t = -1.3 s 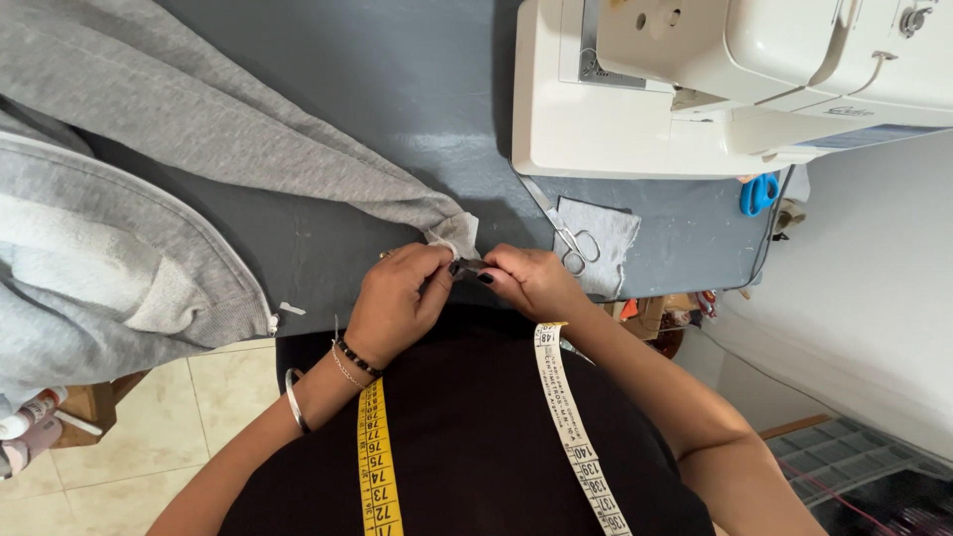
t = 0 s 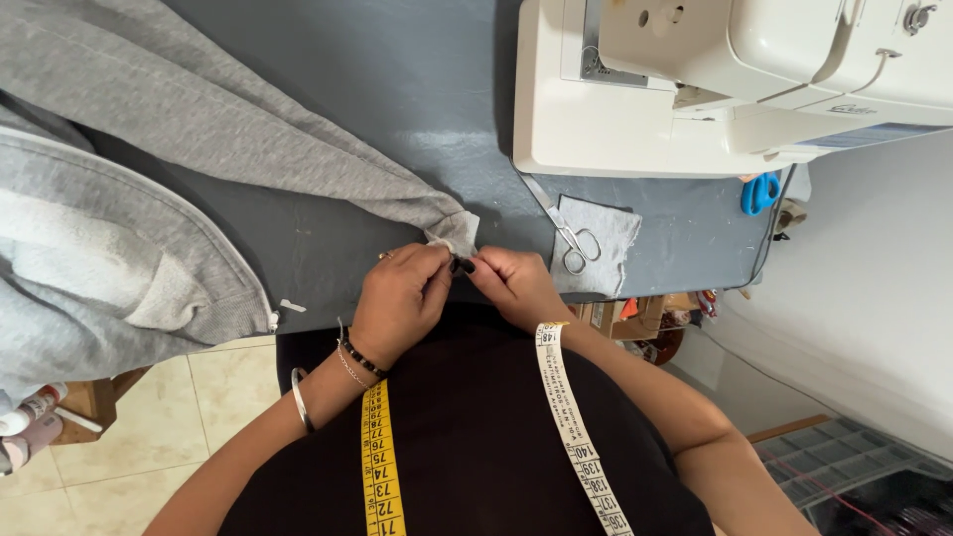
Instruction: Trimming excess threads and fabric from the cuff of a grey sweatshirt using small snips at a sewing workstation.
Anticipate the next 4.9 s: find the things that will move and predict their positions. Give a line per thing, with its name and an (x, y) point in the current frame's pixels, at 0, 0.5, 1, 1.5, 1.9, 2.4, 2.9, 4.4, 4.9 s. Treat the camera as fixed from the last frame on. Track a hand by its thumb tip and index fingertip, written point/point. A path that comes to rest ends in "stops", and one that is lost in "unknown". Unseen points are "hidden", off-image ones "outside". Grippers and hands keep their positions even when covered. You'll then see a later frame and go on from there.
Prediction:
silver scissors: (564, 229) (564, 229) (564, 229) (564, 229) (564, 229) (564, 229) (564, 229) (564, 224) (573, 247)
grey zip sweatshirt: (156, 223) (81, 186) (76, 170) (90, 178) (105, 176) (110, 181) stops
left hand: (445, 264)/(449, 264) (441, 277)/(442, 275) (440, 262)/(442, 255) (438, 264)/(442, 257) (430, 263)/(435, 255) (425, 263)/(436, 252) (444, 272)/(437, 265) (443, 258)/(445, 248) (449, 263)/(454, 251)
right hand: (471, 261)/(484, 286) (464, 268)/(481, 294) (465, 249)/(474, 285) (462, 257)/(470, 288) (489, 214)/(479, 217) (448, 256)/(443, 246) (449, 261)/(448, 256) (578, 258)/(572, 236) (588, 307)/(591, 279)

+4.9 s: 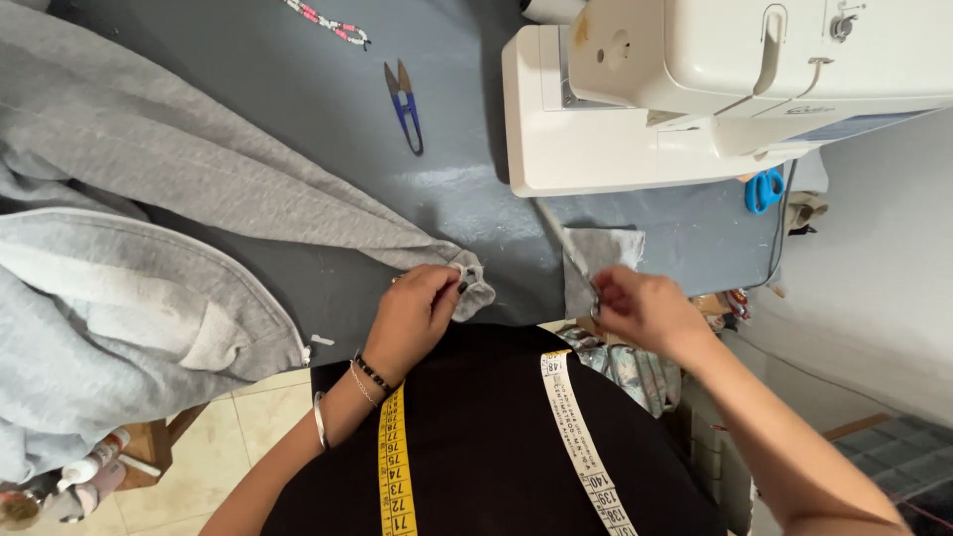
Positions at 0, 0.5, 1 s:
silver scissors: (575, 262) (539, 307) (534, 310)
grey zip sweatshirt: (161, 241) (180, 250) (188, 249)
right hand: (596, 319)/(597, 291) (564, 351)/(575, 332) (553, 347)/(568, 334)

